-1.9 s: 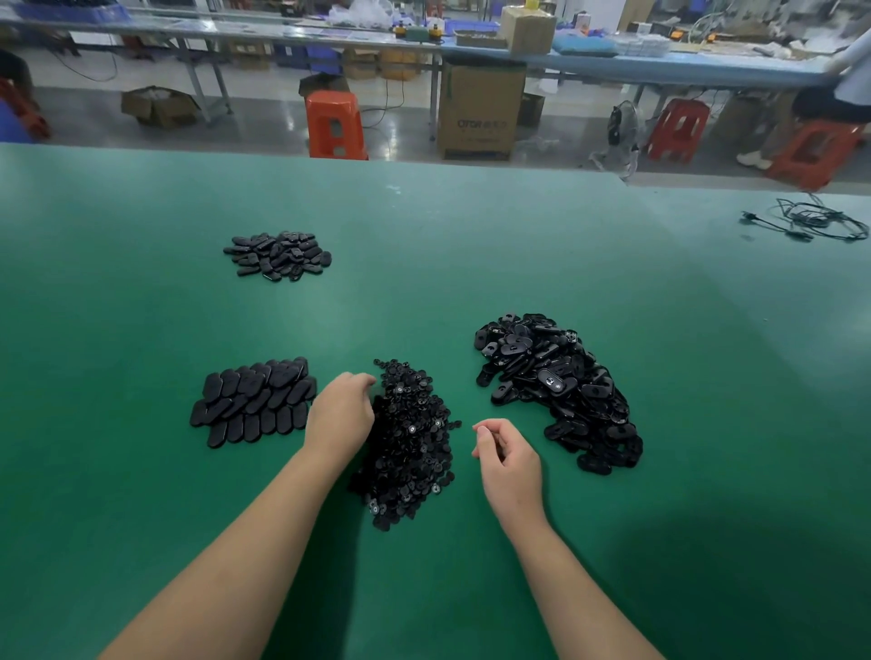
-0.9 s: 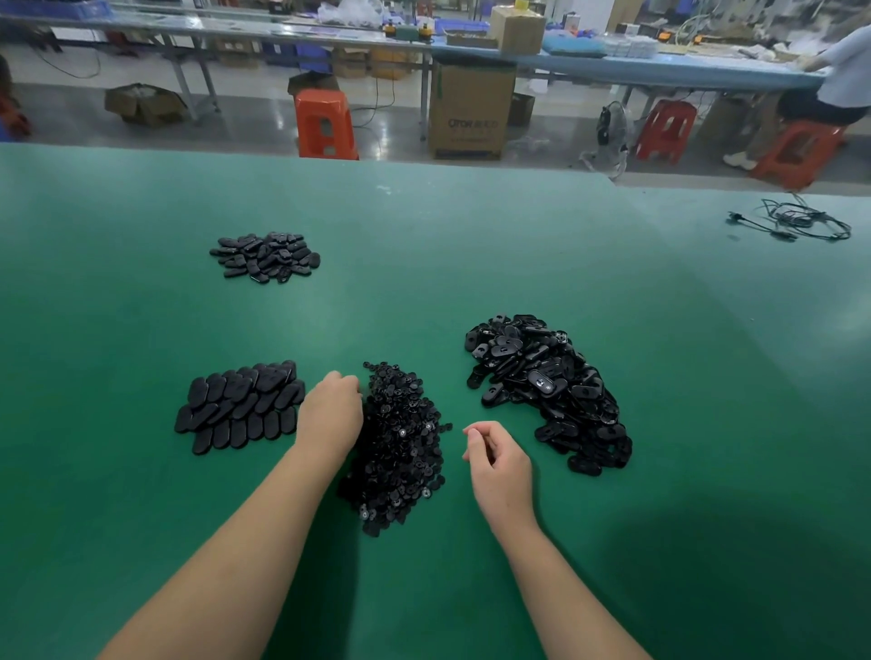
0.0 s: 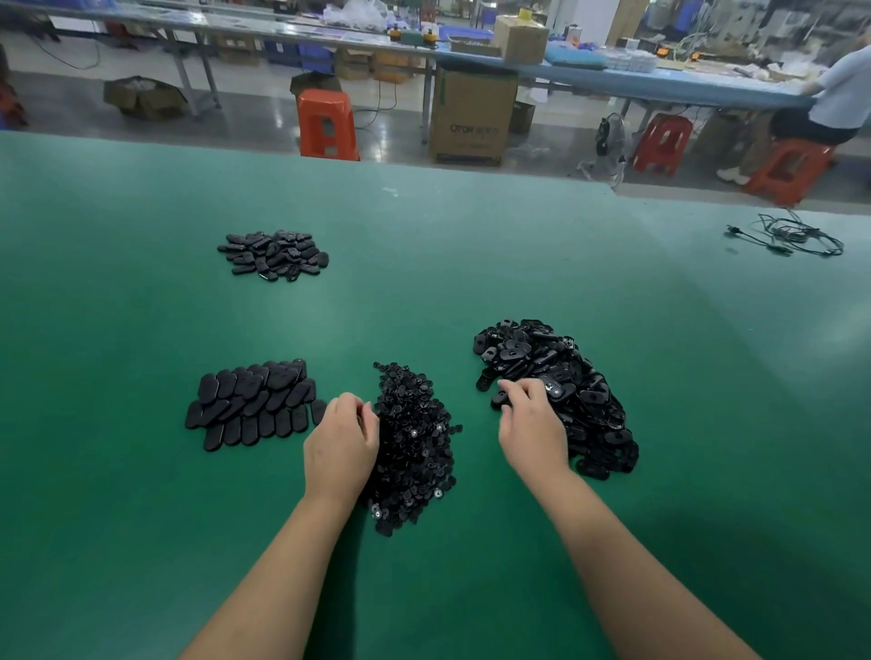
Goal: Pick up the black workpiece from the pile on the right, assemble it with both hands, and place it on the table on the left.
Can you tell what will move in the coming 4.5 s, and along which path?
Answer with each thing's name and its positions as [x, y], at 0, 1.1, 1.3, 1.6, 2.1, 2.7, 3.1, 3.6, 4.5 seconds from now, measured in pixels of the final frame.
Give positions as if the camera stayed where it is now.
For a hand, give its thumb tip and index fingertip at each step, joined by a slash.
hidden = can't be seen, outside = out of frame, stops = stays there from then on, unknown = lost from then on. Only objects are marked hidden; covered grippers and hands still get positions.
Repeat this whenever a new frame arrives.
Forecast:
black oval plastic workpiece: [501, 399] [482, 416] [486, 411] [476, 413] [478, 433] [468, 429] stops
left hand: [364, 407]/[361, 425] [372, 412]/[371, 423] [372, 414]/[372, 414] [373, 416]/[374, 413] [369, 419]/[373, 404] [447, 428]/[450, 420] [447, 429]/[449, 423] [448, 429]/[456, 429] [459, 436]/[455, 436]
right hand: [509, 407]/[504, 383] [482, 413]/[483, 404] [486, 410]/[485, 406] [471, 420]/[478, 395] [479, 438]/[470, 426] [460, 440]/[461, 425] [469, 443]/[460, 423] [460, 440]/[458, 424] [468, 438]/[459, 434]

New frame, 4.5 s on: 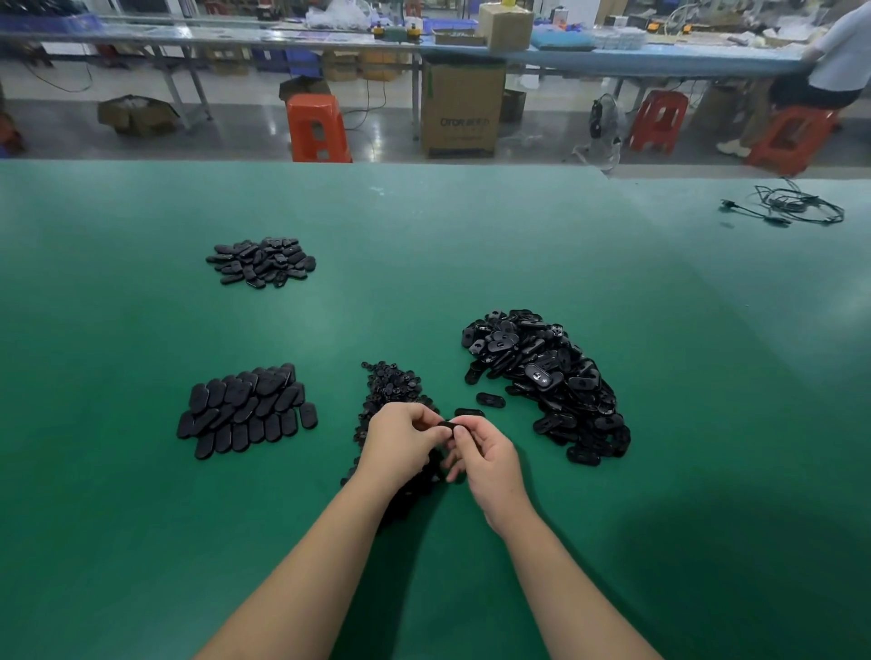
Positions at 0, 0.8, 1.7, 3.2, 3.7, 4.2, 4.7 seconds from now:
black oval plastic workpiece: [448, 426] [458, 426] [306, 391] [273, 398] stops
left hand: [446, 430]/[442, 431] [448, 428]/[445, 433] [299, 396]/[294, 384] [345, 423]/[354, 419] [352, 417]/[354, 420] stops
right hand: [456, 432]/[447, 429] [457, 431]/[447, 424] [457, 428]/[446, 424] [472, 419]/[473, 414] [465, 426]/[460, 417] [473, 432]/[472, 409] [472, 434]/[465, 415]

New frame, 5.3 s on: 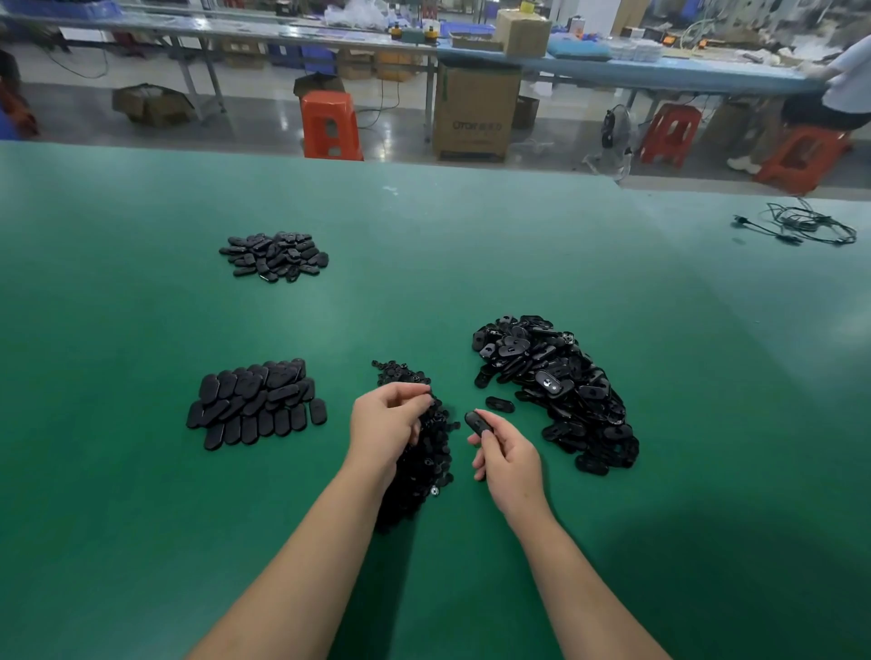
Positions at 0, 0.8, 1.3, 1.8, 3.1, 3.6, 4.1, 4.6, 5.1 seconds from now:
black oval plastic workpiece: [479, 423] [477, 422] [482, 424] [477, 424] [482, 425] [447, 410] [296, 403] stops
left hand: [427, 401]/[428, 393] [463, 419]/[471, 422] [473, 417]/[474, 419] [473, 427]/[470, 423] [470, 425]/[474, 426] [441, 415]/[439, 402] [301, 403]/[295, 392] [352, 423]/[366, 413] [354, 420]/[359, 417]
right hand: [485, 434]/[475, 411] [480, 432]/[471, 418] [483, 431]/[475, 420] [479, 432]/[472, 427] [483, 429]/[477, 426] [488, 425]/[479, 415] [484, 430]/[473, 420] [482, 437]/[469, 430] [491, 413]/[488, 393]

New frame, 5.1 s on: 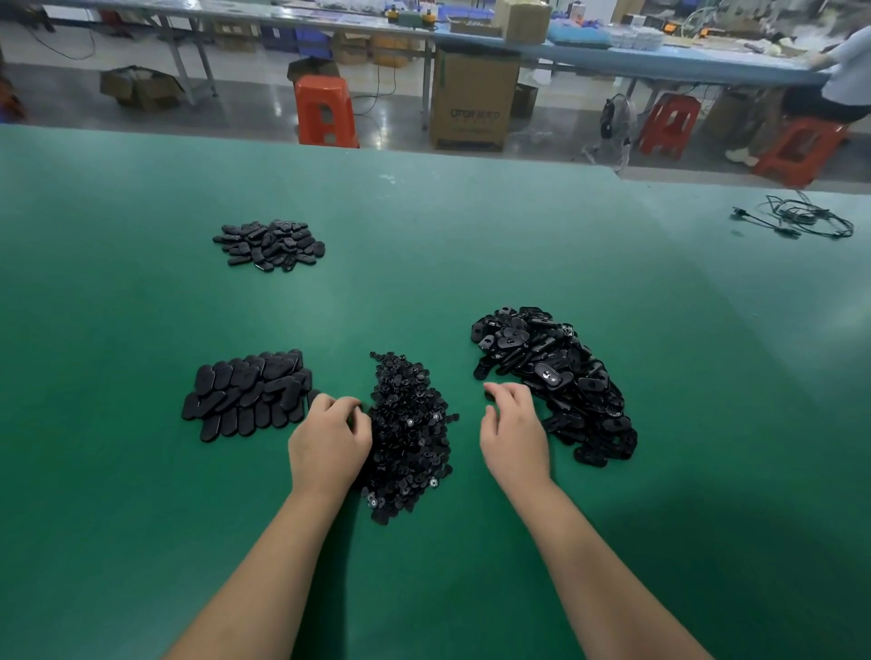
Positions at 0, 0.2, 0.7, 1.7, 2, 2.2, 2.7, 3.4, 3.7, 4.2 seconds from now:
black oval plastic workpiece: [493, 395] [494, 395] [491, 411] [465, 419] stops
left hand: [353, 412]/[358, 409] [353, 409]/[352, 416] [347, 408]/[349, 411] [350, 406]/[360, 397] [368, 398]/[374, 392] [405, 393]/[409, 387] [443, 403]/[449, 401] [447, 406]/[453, 407] [449, 410]/[459, 412] [461, 415]/[455, 414]
right hand: [491, 405]/[487, 385] [497, 398]/[495, 393] [487, 409]/[485, 404] [463, 424]/[463, 420] [463, 420]/[463, 417] [463, 421]/[464, 411] [470, 421]/[462, 406] [468, 421]/[458, 408] stops

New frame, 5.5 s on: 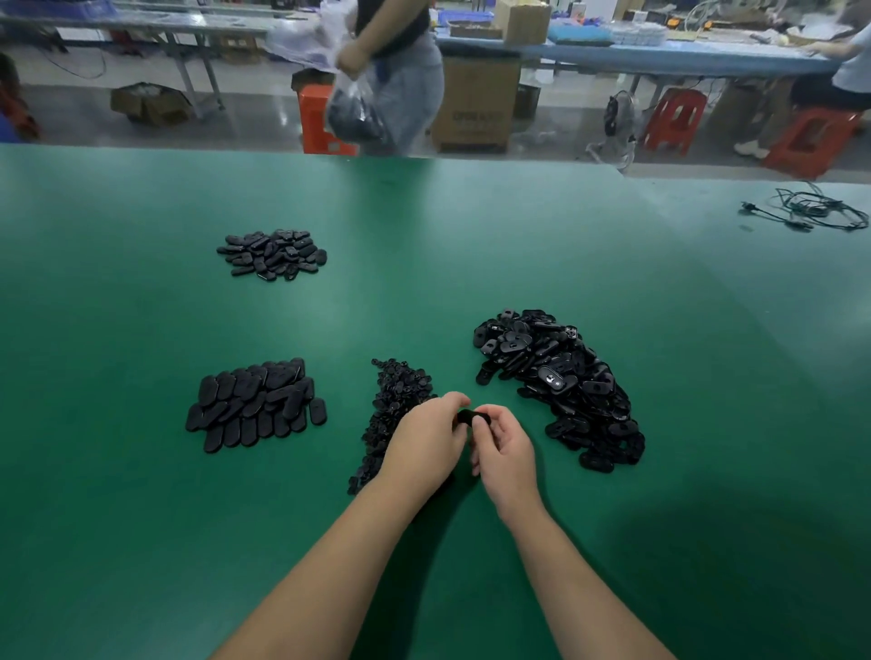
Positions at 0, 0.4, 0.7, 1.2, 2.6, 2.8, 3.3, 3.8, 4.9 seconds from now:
black oval plastic workpiece: [472, 418] [348, 381] [260, 401] [267, 396] stops
black oval plastic workpiece: hidden hidden hidden hidden [474, 398] [472, 404] [476, 407] [483, 414] [470, 417]
left hand: [459, 417]/[467, 395] [349, 388]/[340, 381] [272, 395]/[257, 391] [377, 412]/[377, 401] [366, 426]/[372, 417] [355, 416]/[361, 402] [354, 413]/[362, 410] [357, 413]/[365, 407] [357, 417]/[361, 395]
right hand: [477, 421]/[471, 419] [476, 421]/[465, 415] [473, 422]/[462, 420] [471, 423]/[459, 423] [475, 403]/[468, 391] [477, 413]/[477, 386] [485, 410]/[488, 383] [482, 415]/[483, 412] [468, 426]/[475, 428]

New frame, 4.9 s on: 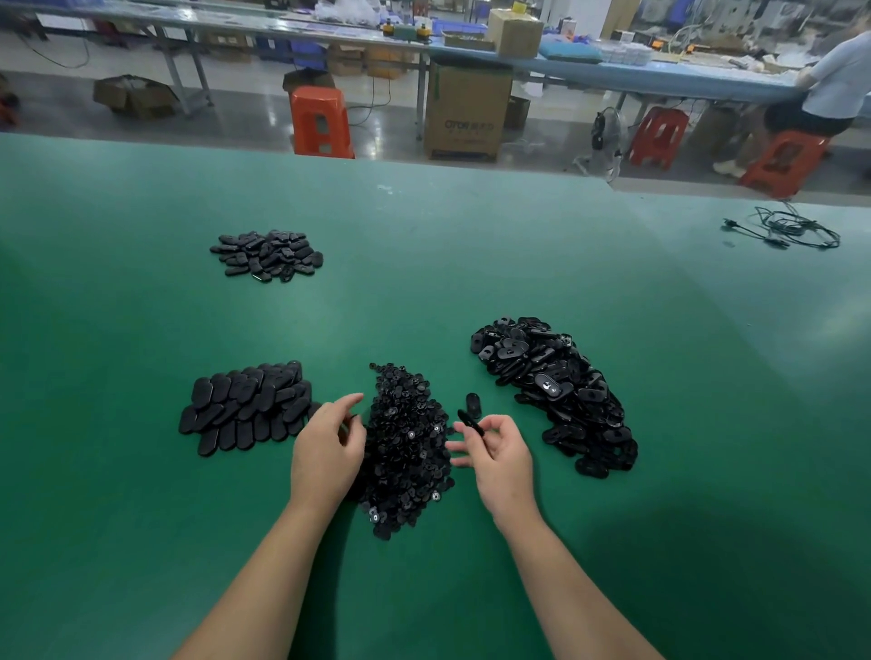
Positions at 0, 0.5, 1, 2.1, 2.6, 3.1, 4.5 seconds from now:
left hand: [356, 421]/[360, 399] [355, 418]/[362, 416] [436, 420]/[445, 412] [456, 428]/[461, 432] [461, 426]/[459, 432] [458, 430]/[463, 417] [353, 427]/[363, 422]
right hand: [467, 431]/[475, 434] [475, 431]/[466, 417] [469, 431]/[463, 421] [468, 432]/[461, 428] [472, 430]/[465, 427] [475, 427]/[467, 423] [470, 438]/[473, 412]

